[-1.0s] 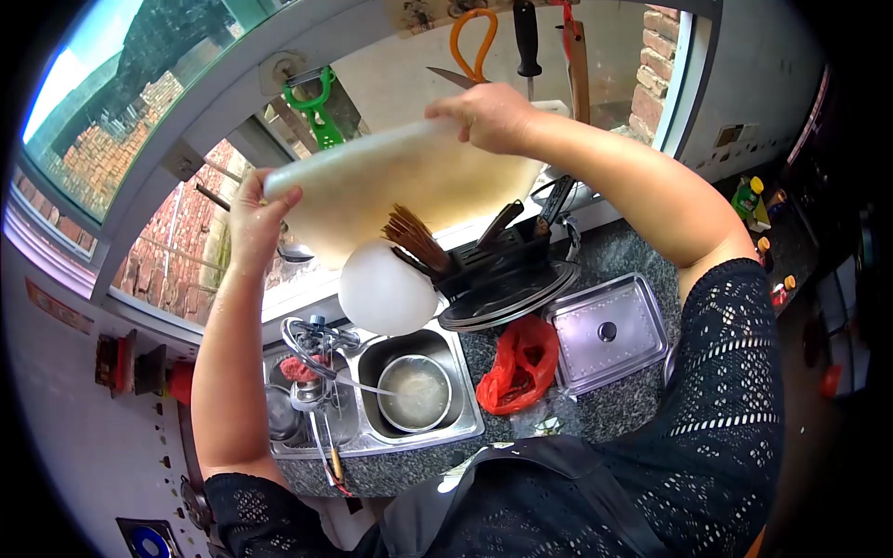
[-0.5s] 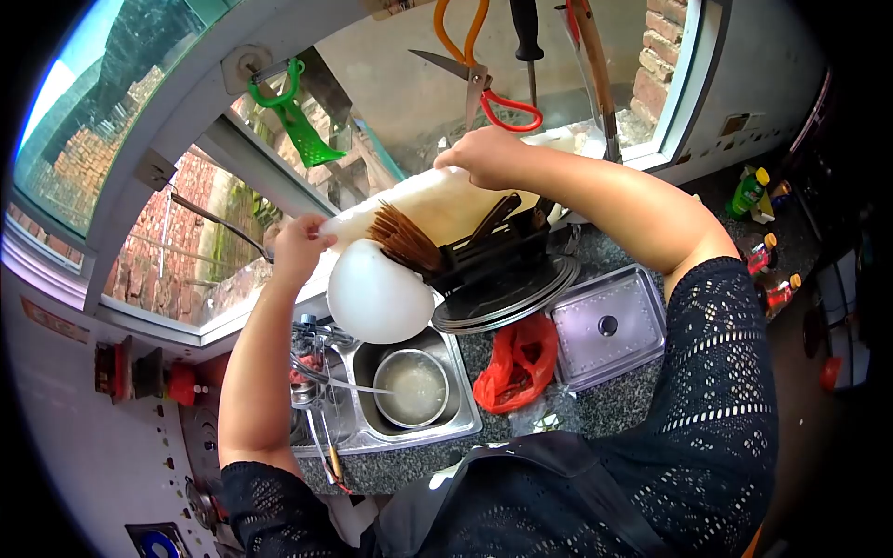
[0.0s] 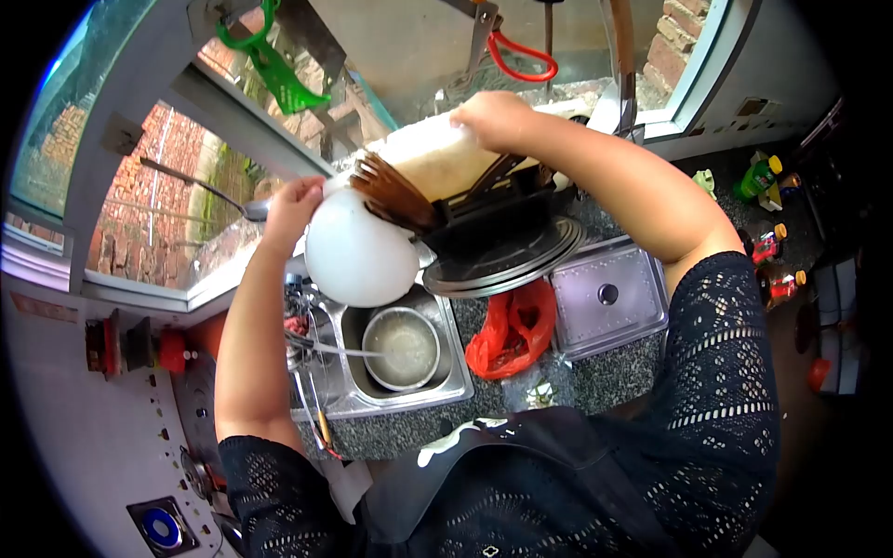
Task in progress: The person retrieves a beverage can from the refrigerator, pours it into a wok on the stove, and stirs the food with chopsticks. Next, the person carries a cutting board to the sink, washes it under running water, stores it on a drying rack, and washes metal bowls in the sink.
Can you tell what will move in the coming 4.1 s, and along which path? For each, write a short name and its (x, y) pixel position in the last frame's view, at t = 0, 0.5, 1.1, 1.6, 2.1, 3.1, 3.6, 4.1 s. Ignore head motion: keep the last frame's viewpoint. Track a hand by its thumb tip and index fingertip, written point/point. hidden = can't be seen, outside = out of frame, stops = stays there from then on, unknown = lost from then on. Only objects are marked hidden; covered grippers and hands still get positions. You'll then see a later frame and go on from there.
white plastic cutting board: (426, 165) (483, 168) stops
wide steel basin: (400, 347) (400, 347) (400, 347) (402, 348) (403, 345) (382, 364) (400, 338) (405, 326)
small deep steel bowl: (678, 354) (678, 354) (678, 354) (678, 354) (678, 354) (678, 354) (671, 348) (529, 417)
left hand: (319, 191)/(323, 183) (334, 374)/(330, 370) (357, 370)/(362, 368) (369, 366)/(381, 370) (378, 368)/(380, 372) (372, 363)/(366, 367) (376, 355)/(377, 357) (376, 368)/(367, 358)
right hand: (482, 129)/(459, 126) (585, 322)/(582, 317) (514, 435)/(512, 434) (501, 474)/(501, 469) (515, 476)/(515, 472) (595, 427)/(601, 420) (674, 362)/(671, 363) (591, 421)/(593, 398)

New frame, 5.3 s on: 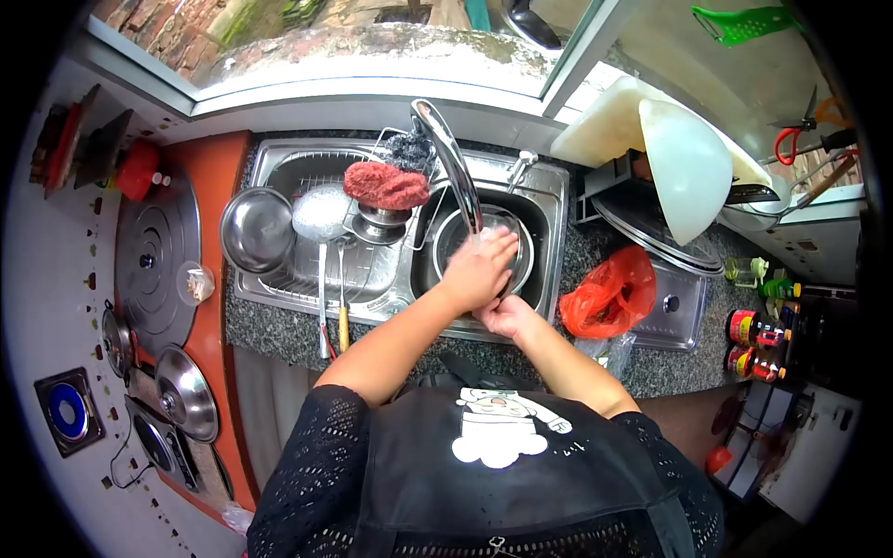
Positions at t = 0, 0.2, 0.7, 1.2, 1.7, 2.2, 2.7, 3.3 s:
small deep steel bowl: (481, 258) (468, 262) (458, 269) (479, 290) (469, 302) (246, 266) (265, 246) (264, 253)
left hand: (507, 274)/(516, 245) (463, 222)/(456, 220) (403, 244)/(421, 249) (435, 315)/(441, 307) (414, 339)/(412, 327) (239, 316)/(238, 310) (249, 283)/(250, 279) (308, 303)/(303, 301)
right hand: (481, 281)/(479, 283) (485, 286)/(490, 291) (493, 272)/(488, 282) (513, 271)/(500, 273) (530, 276)/(509, 275) (557, 317)/(544, 310) (554, 333)/(544, 323) (536, 326)/(526, 318)

